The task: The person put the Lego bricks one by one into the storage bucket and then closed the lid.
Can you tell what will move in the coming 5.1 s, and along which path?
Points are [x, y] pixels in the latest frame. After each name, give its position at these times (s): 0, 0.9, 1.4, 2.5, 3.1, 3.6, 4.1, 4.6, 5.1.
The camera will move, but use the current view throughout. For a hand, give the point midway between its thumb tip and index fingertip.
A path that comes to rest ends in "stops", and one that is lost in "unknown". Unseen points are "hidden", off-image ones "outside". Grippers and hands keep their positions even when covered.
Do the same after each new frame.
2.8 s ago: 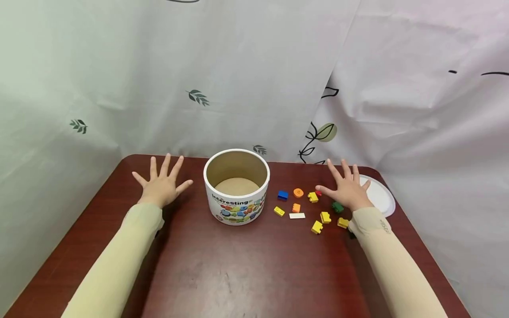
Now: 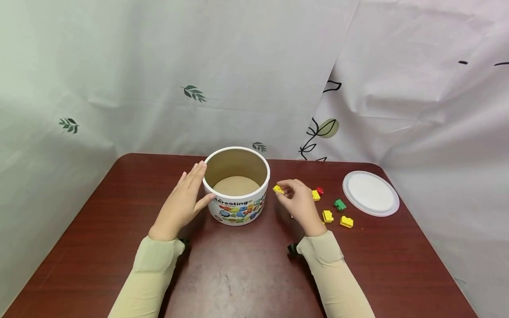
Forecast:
small yellow Lego brick: [278, 189] [266, 162] [246, 158] hidden hidden hidden hidden hidden hidden
blue Lego brick: [283, 193] [283, 193] [283, 193] [283, 193] [283, 193] [281, 193] [281, 194] [282, 187] [285, 177]
right hand: [274, 191] [261, 162] [241, 158] [275, 171] [280, 190] [278, 194] [278, 195] [279, 188] [283, 178]

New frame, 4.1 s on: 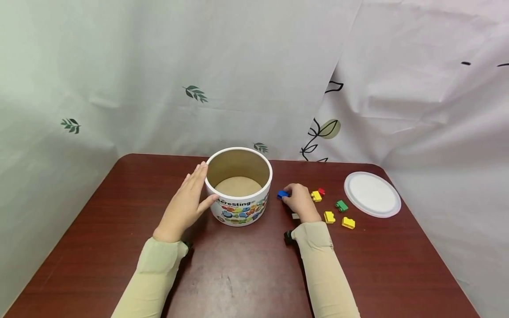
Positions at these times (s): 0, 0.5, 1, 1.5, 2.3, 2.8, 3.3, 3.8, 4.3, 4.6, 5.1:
blue Lego brick: [283, 194] [284, 188] [287, 177] [288, 169] [264, 163] [243, 194] stops
right hand: [280, 195] [281, 188] [285, 178] [285, 170] [262, 166] [241, 161] [273, 162] [294, 178] [296, 189] [295, 192] [291, 192]

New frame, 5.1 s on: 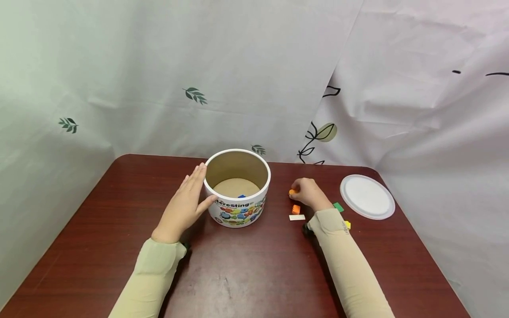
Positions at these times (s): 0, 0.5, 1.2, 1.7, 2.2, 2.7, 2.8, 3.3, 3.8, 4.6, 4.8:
round orange Lego piece: [292, 193] [289, 185] [281, 168] [261, 162] [237, 192] stops
right hand: [289, 194] [285, 185] [278, 169] [257, 163] [245, 163] [264, 166] [269, 168] [284, 192] [292, 206] [296, 213] [297, 213]

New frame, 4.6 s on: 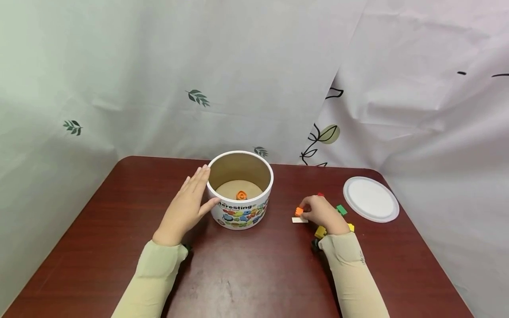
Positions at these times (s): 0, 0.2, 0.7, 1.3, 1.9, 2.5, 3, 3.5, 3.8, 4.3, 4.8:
square orange Lego brick: [299, 211] [299, 211] [300, 205] [294, 193] [288, 181] [263, 166] [240, 181] stops
right hand: [299, 215] [299, 215] [299, 207] [293, 196] [287, 185] [262, 167] [250, 162] [269, 175] [276, 193] [291, 215] [296, 224]

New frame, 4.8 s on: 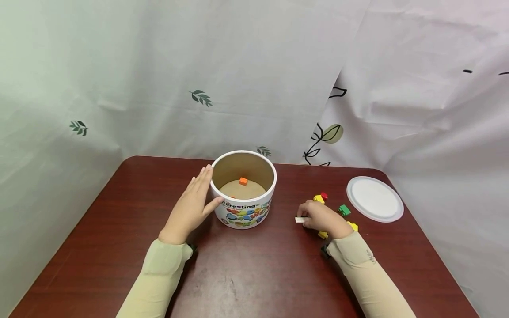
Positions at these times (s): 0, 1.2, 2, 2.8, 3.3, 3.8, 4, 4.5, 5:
flat white Lego piece: [301, 220] [293, 210] [289, 184] [256, 170] [246, 176] [250, 194] stops
right hand: [299, 223] [290, 214] [286, 187] [253, 171] [244, 168] [255, 169] [266, 173] [289, 195] [311, 216]

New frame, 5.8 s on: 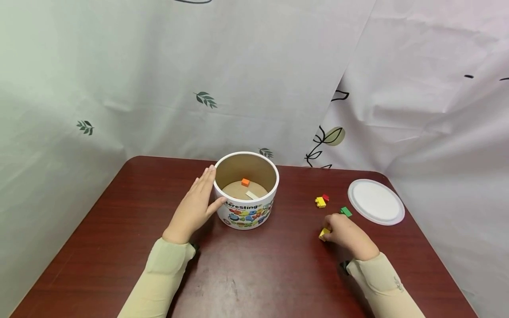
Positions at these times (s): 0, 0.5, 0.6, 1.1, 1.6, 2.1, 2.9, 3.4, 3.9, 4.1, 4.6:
yellow Lego brick: [324, 233] [320, 232] [319, 232] [314, 225] [309, 206] [303, 193] [285, 172] [265, 164] [246, 167] [233, 183] [233, 183]
right hand: [324, 238] [318, 237] [317, 236] [311, 229] [307, 208] [302, 194] [285, 174] [263, 167] [241, 168] [237, 166] [264, 166]

